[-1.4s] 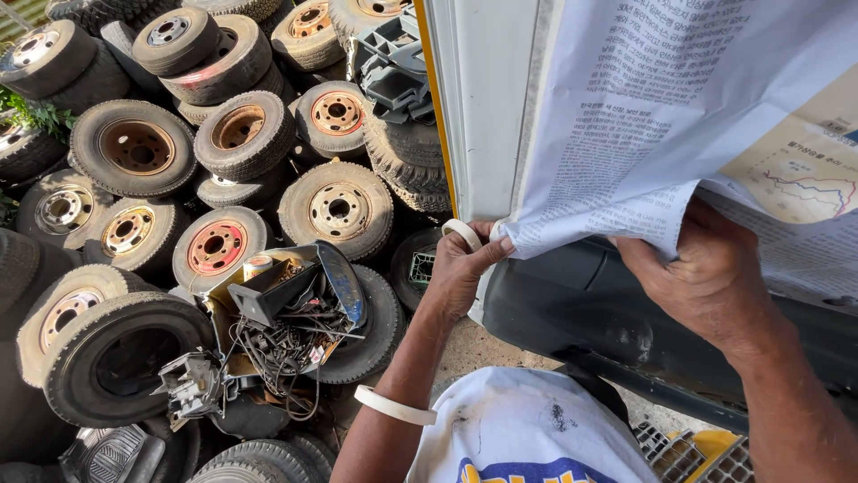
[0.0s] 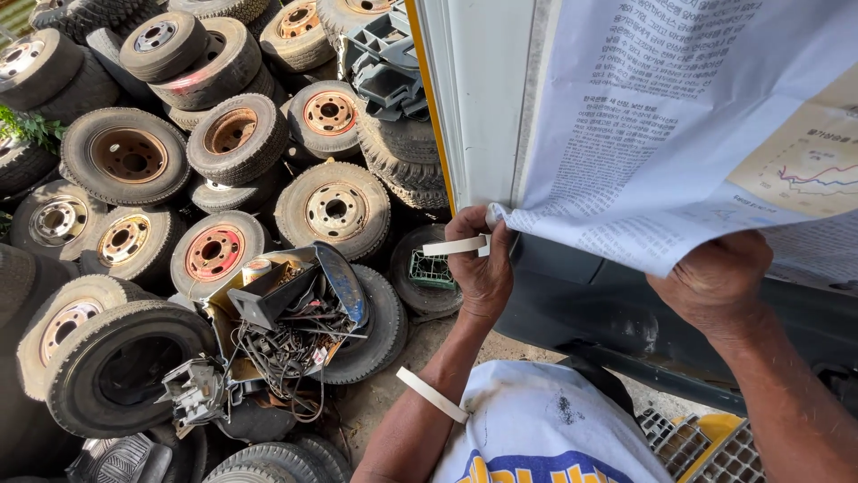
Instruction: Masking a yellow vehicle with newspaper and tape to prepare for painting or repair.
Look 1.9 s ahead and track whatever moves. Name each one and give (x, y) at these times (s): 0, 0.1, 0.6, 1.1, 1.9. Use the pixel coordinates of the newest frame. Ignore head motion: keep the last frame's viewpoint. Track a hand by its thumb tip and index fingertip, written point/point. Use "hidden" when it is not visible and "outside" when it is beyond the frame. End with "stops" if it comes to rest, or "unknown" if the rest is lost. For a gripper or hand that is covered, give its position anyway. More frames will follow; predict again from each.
newspaper sheet: (684, 121) (682, 120) (684, 136) stops
left hand: (506, 226)/(485, 213) (507, 227)/(486, 212) (512, 229)/(489, 212) (511, 242)/(490, 212) (509, 241)/(505, 235)
right hand: (642, 232)/(651, 217) (640, 230)/(645, 218) (652, 239)/(673, 206) (695, 242)/(699, 249) (681, 244)/(692, 236)

